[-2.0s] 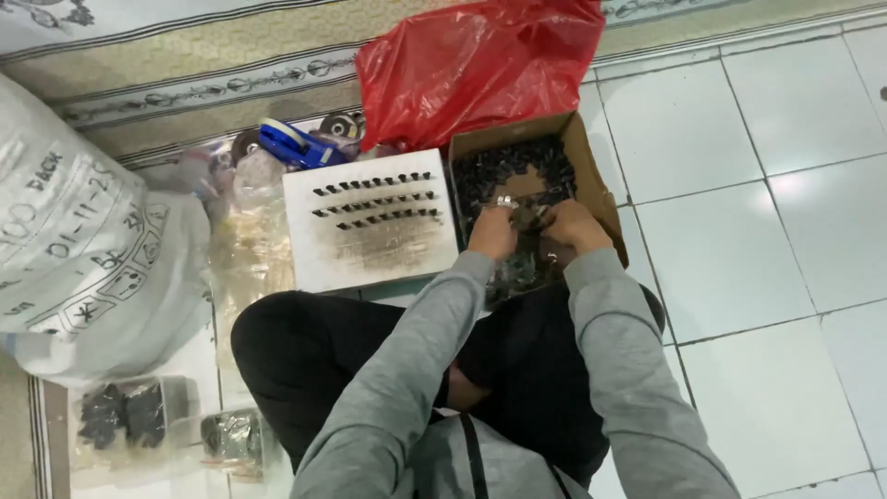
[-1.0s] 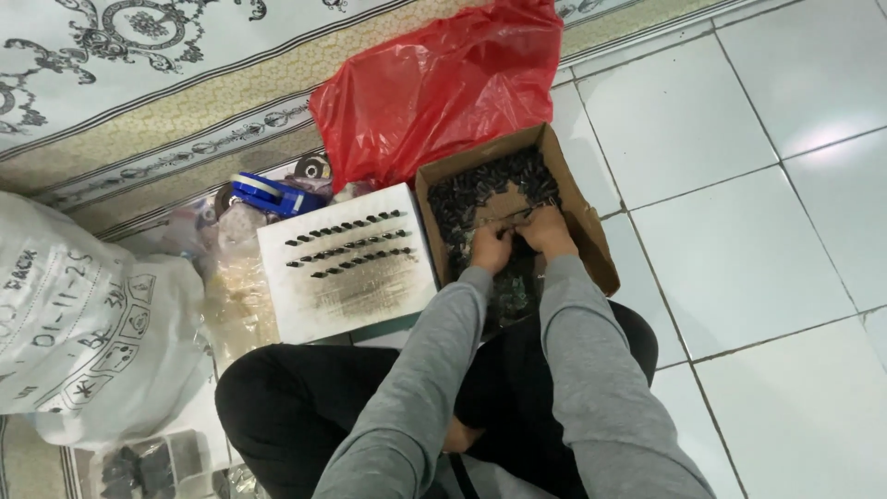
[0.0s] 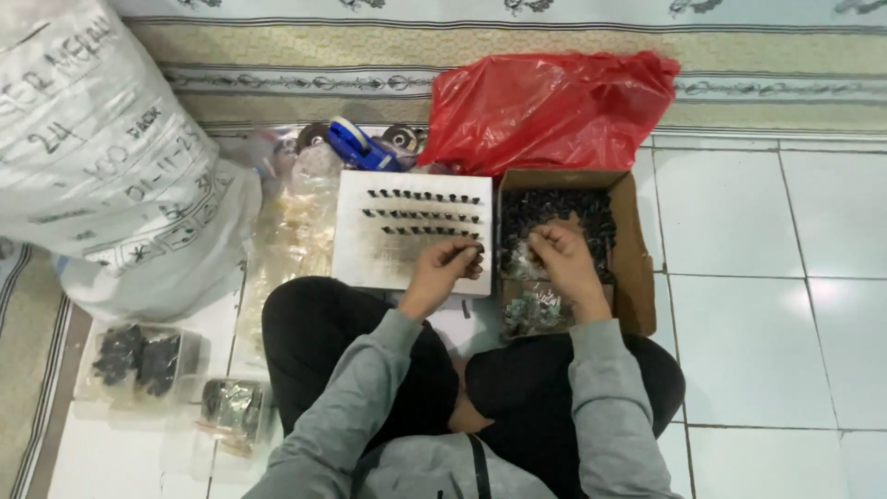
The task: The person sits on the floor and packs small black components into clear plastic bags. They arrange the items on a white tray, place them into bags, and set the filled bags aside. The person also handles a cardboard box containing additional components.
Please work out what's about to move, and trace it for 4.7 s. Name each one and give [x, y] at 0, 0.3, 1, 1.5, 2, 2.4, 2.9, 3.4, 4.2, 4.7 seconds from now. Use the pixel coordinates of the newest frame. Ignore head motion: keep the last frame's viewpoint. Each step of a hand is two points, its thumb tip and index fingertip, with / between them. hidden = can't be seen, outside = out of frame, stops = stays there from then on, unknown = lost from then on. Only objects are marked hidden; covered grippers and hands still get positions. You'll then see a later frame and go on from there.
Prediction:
small black clip: [475, 254] [379, 276] [379, 292] [379, 306] [374, 294] [377, 298] [378, 302] [386, 298] [365, 224] [364, 223]
left hand: [473, 250]/[480, 243] [377, 274]/[384, 261] [372, 293]/[377, 281] [370, 307]/[377, 296] [366, 295]/[371, 284] [370, 298]/[376, 289] [373, 303]/[380, 292] [381, 298]/[385, 290] [371, 286]/[376, 271] [368, 288]/[376, 272]
right hand: [533, 235]/[528, 238] [413, 266]/[409, 268] [386, 292]/[387, 290] [384, 304]/[385, 304] [378, 296]/[380, 291] [382, 298]/[382, 294] [383, 300]/[385, 296] [390, 299]/[390, 294] [366, 223]/[368, 218] [367, 227]/[369, 222]

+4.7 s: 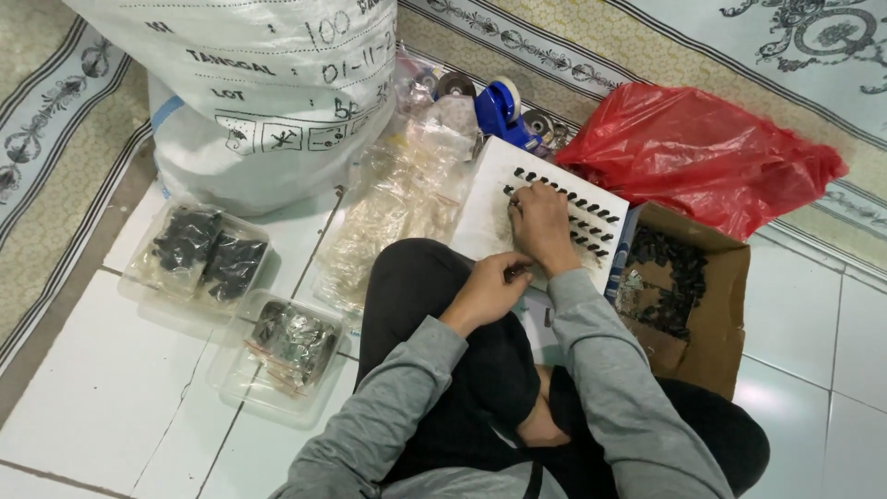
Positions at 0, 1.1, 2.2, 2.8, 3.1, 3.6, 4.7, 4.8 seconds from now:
small black clip: [511, 202] [515, 204] [543, 207] [543, 207] [543, 207] [543, 207] hidden hidden
left hand: [528, 274]/[532, 260] [528, 273]/[531, 261] [654, 304]/[646, 300] [684, 307]/[686, 302] [675, 298]/[674, 294] [667, 287]/[659, 289] [522, 199]/[527, 190] [524, 197]/[529, 191]
right hand: [513, 208]/[517, 203] [513, 213]/[517, 199] [677, 303]/[676, 300] [681, 304]/[676, 301] [685, 298]/[681, 296] [684, 288]/[677, 286] [560, 206]/[555, 204] [555, 202]/[551, 201]

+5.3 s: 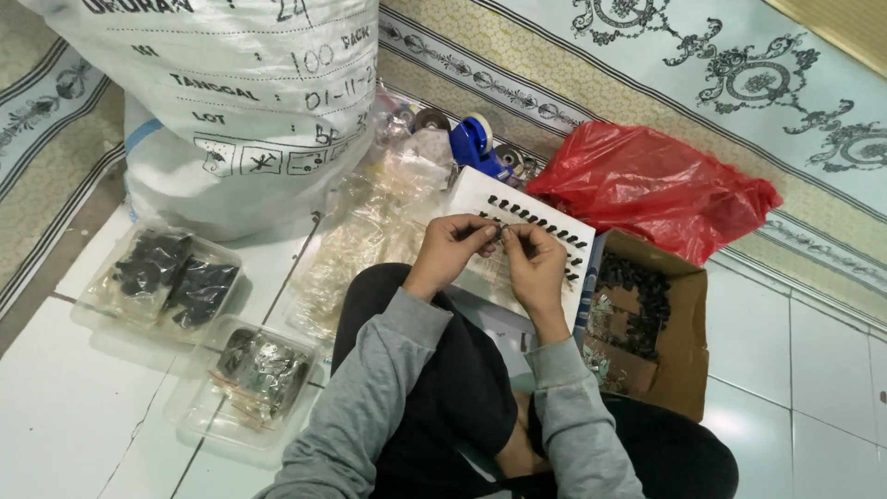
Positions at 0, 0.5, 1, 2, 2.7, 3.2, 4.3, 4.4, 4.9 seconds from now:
small clear plastic bag: hidden hidden hidden hidden [329, 219] [459, 355] [559, 434] [551, 423] [564, 441]
small black clip: [500, 230] [488, 221] [478, 229] hidden hidden hidden hidden hidden hidden
left hand: [493, 228]/[496, 224] [478, 215]/[478, 202] [453, 215]/[457, 205] [392, 205]/[388, 189] [291, 255]/[291, 249] [421, 325]/[420, 317] [563, 440]/[570, 439] [544, 420]/[553, 421] [551, 441]/[554, 429]
right hand: [504, 229]/[502, 232] [492, 221]/[492, 218] [483, 232]/[485, 229] [476, 313]/[478, 312] [491, 355]/[489, 351] [447, 455]/[483, 418] [584, 457]/[597, 421] [560, 442]/[558, 406] [558, 467]/[578, 411]

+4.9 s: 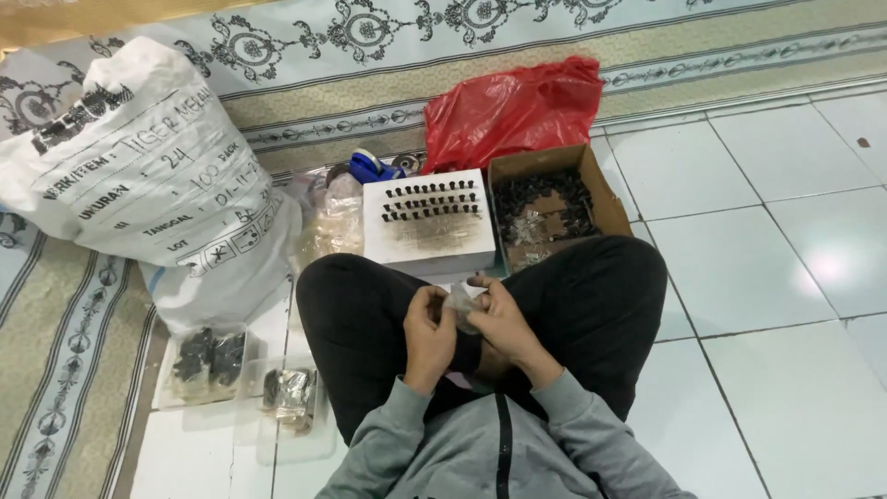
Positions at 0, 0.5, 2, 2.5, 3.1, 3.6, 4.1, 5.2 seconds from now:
small clear plastic bag: [463, 302] [458, 283] [458, 272] [454, 268] [465, 268] [465, 269] [444, 236] [436, 229]
left hand: [450, 305]/[448, 296] [454, 290]/[457, 284] [450, 272]/[455, 259] [450, 274]/[447, 265] [463, 280]/[458, 280] [453, 281]/[451, 265] [427, 245]/[425, 239] [420, 235]/[421, 234]
right hand: [468, 321]/[468, 279] [477, 300]/[473, 290] [481, 254]/[479, 238] [467, 262]/[467, 260] [471, 273]/[479, 244] [487, 268]/[486, 235] [481, 215]/[487, 188] [470, 189]/[469, 183]

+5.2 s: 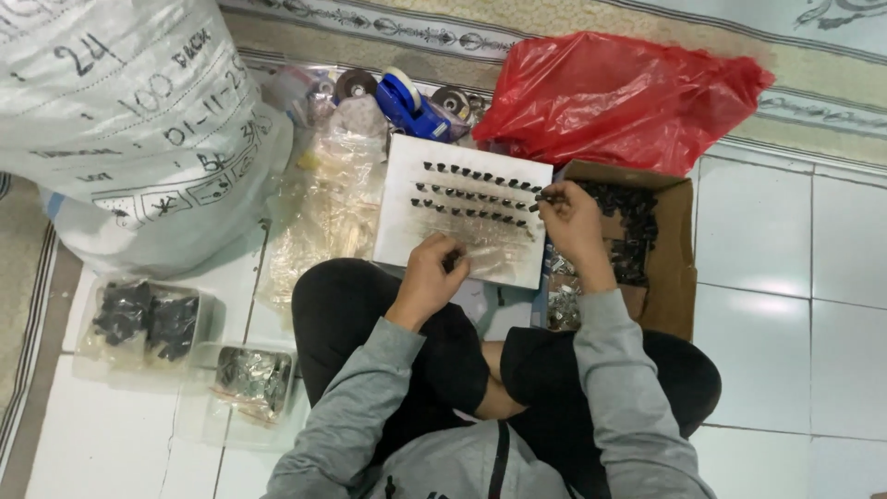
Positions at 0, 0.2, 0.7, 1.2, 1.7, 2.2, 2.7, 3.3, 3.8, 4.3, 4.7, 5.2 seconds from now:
bunch of small black clips: [549, 197] [509, 239] [478, 251] hidden hidden hidden hidden hidden hidden hidden hidden hidden
bunch of small black clips: hidden hidden [529, 189] [525, 185] [479, 249] hidden hidden hidden hidden hidden hidden hidden
bunch of small black clips: hidden hidden hidden hidden hidden hidden [536, 210] [488, 249] hidden hidden hidden hidden
bunch of small black clips: hidden hidden hidden hidden hidden hidden hidden hidden [498, 219] [505, 214] [507, 230] [482, 246]
left hand: [466, 258]/[466, 253] [471, 255]/[467, 252] [468, 246]/[473, 247] [468, 246]/[471, 245] [465, 241]/[470, 238] [465, 244]/[469, 242] [466, 246]/[471, 242] [468, 252]/[475, 244] [463, 255]/[465, 237] stops
right hand: [544, 206]/[545, 193] [505, 243]/[504, 230] [483, 264]/[477, 252] [532, 192]/[526, 176] [482, 249]/[474, 242] [529, 236]/[537, 207] [528, 217]/[529, 206] [488, 253]/[483, 243] [491, 254]/[484, 245] [493, 218]/[510, 194] [496, 238]/[498, 218] [478, 256]/[475, 239]

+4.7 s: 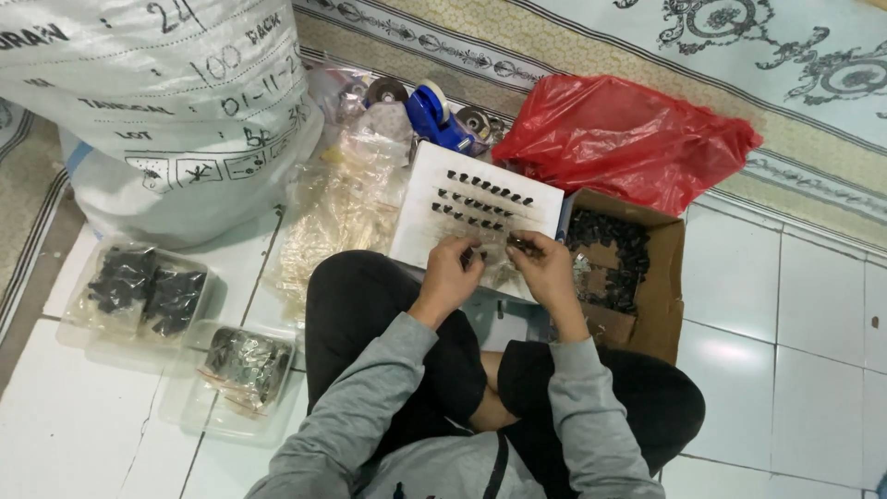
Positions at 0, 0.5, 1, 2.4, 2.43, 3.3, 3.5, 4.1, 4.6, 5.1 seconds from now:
bunch of small black clips: [521, 244] [494, 256] hidden hidden hidden hidden hidden hidden hidden hidden
bunch of small black clips: hidden [518, 199] [527, 198] [491, 262] [491, 263] hidden hidden hidden hidden hidden
bunch of small black clips: hidden hidden hidden [503, 215] [503, 215] [503, 215] [504, 211] [512, 243] hidden hidden
right hand: [509, 250]/[513, 232] [490, 265]/[487, 249] [521, 203]/[530, 175] [490, 265]/[485, 253] [491, 265]/[488, 254] [511, 245]/[516, 213] [502, 234]/[502, 198] [495, 245]/[500, 231] [505, 261]/[511, 240] [495, 267]/[493, 248]

